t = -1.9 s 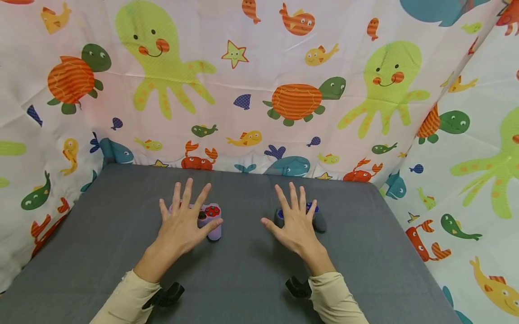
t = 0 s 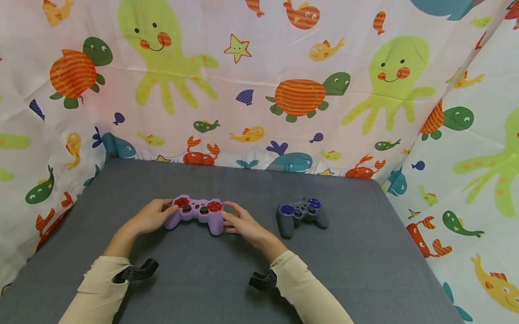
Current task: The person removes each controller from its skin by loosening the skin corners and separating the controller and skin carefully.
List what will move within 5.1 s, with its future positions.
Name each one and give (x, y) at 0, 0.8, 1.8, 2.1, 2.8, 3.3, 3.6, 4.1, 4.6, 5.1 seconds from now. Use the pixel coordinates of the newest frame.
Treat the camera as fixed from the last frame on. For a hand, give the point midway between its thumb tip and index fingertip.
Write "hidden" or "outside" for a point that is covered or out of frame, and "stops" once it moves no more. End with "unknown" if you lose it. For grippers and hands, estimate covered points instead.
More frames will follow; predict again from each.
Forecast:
red game controller: (195, 209) (205, 211) (204, 219) (204, 220) (204, 223) (204, 225) (204, 226) (204, 227) (204, 229) (204, 233)
purple silicone controller skin: (195, 211) (205, 212) (204, 221) (204, 224) (204, 228) (204, 231) (204, 232) (204, 233) (204, 234) (204, 238)
left hand: (181, 202) (189, 209) (189, 215) (187, 216) (191, 218) (195, 219) (197, 220) (199, 222) (199, 225) (196, 227)
right hand: (225, 206) (232, 206) (231, 210) (227, 213) (222, 222) (223, 226) (222, 227) (222, 230) (221, 231) (220, 235)

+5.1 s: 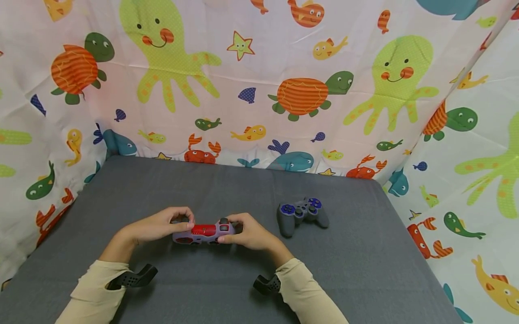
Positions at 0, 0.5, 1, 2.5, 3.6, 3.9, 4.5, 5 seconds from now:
red game controller: (204, 231) (202, 235) (204, 232) (203, 219) (206, 227) (205, 229) stops
purple silicone controller skin: (204, 237) (202, 240) (204, 237) (206, 223) (206, 233) (205, 235) stops
left hand: (197, 225) (194, 229) (192, 223) (192, 214) (196, 222) stops
right hand: (221, 233) (220, 239) (222, 236) (226, 219) (222, 223) (222, 226) stops

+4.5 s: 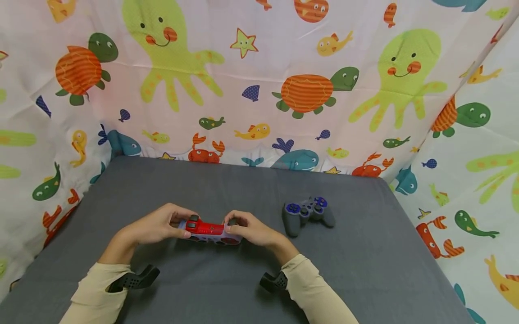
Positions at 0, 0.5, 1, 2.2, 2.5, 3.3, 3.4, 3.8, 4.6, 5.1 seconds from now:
purple silicone controller skin: (210, 237) (211, 238) (210, 238) (211, 237) (212, 236) (210, 237) (209, 237) (211, 238) (215, 230) (215, 226)
right hand: (227, 226) (227, 229) (229, 225) (230, 220) (228, 219) (229, 229) (229, 231) (231, 228) (235, 217) (240, 217)

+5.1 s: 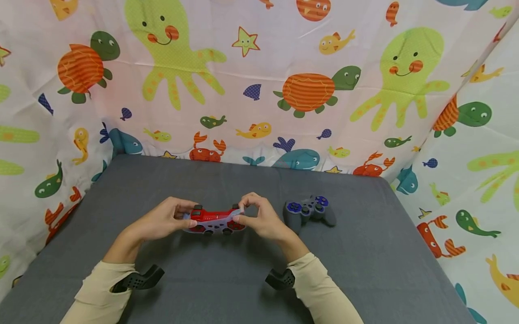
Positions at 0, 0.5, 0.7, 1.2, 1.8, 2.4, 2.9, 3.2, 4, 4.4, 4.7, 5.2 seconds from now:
red game controller: (215, 219) (213, 217) (215, 215) (218, 214) (218, 214) (219, 214) (218, 212) (218, 211) (219, 204) (220, 205) stops
purple silicone controller skin: (217, 224) (215, 221) (216, 219) (218, 218) (218, 217) (219, 217) (218, 215) (218, 214) (219, 206) (220, 207) (220, 208) (220, 212)
left hand: (203, 214) (203, 208) (203, 205) (204, 204) (205, 204) (206, 204) (205, 201) (204, 198) (204, 205) (204, 205) (204, 207) (204, 211)
right hand: (241, 216) (241, 214) (243, 212) (246, 211) (246, 211) (246, 210) (246, 207) (246, 206) (243, 209) (244, 206) (242, 208) (243, 211)

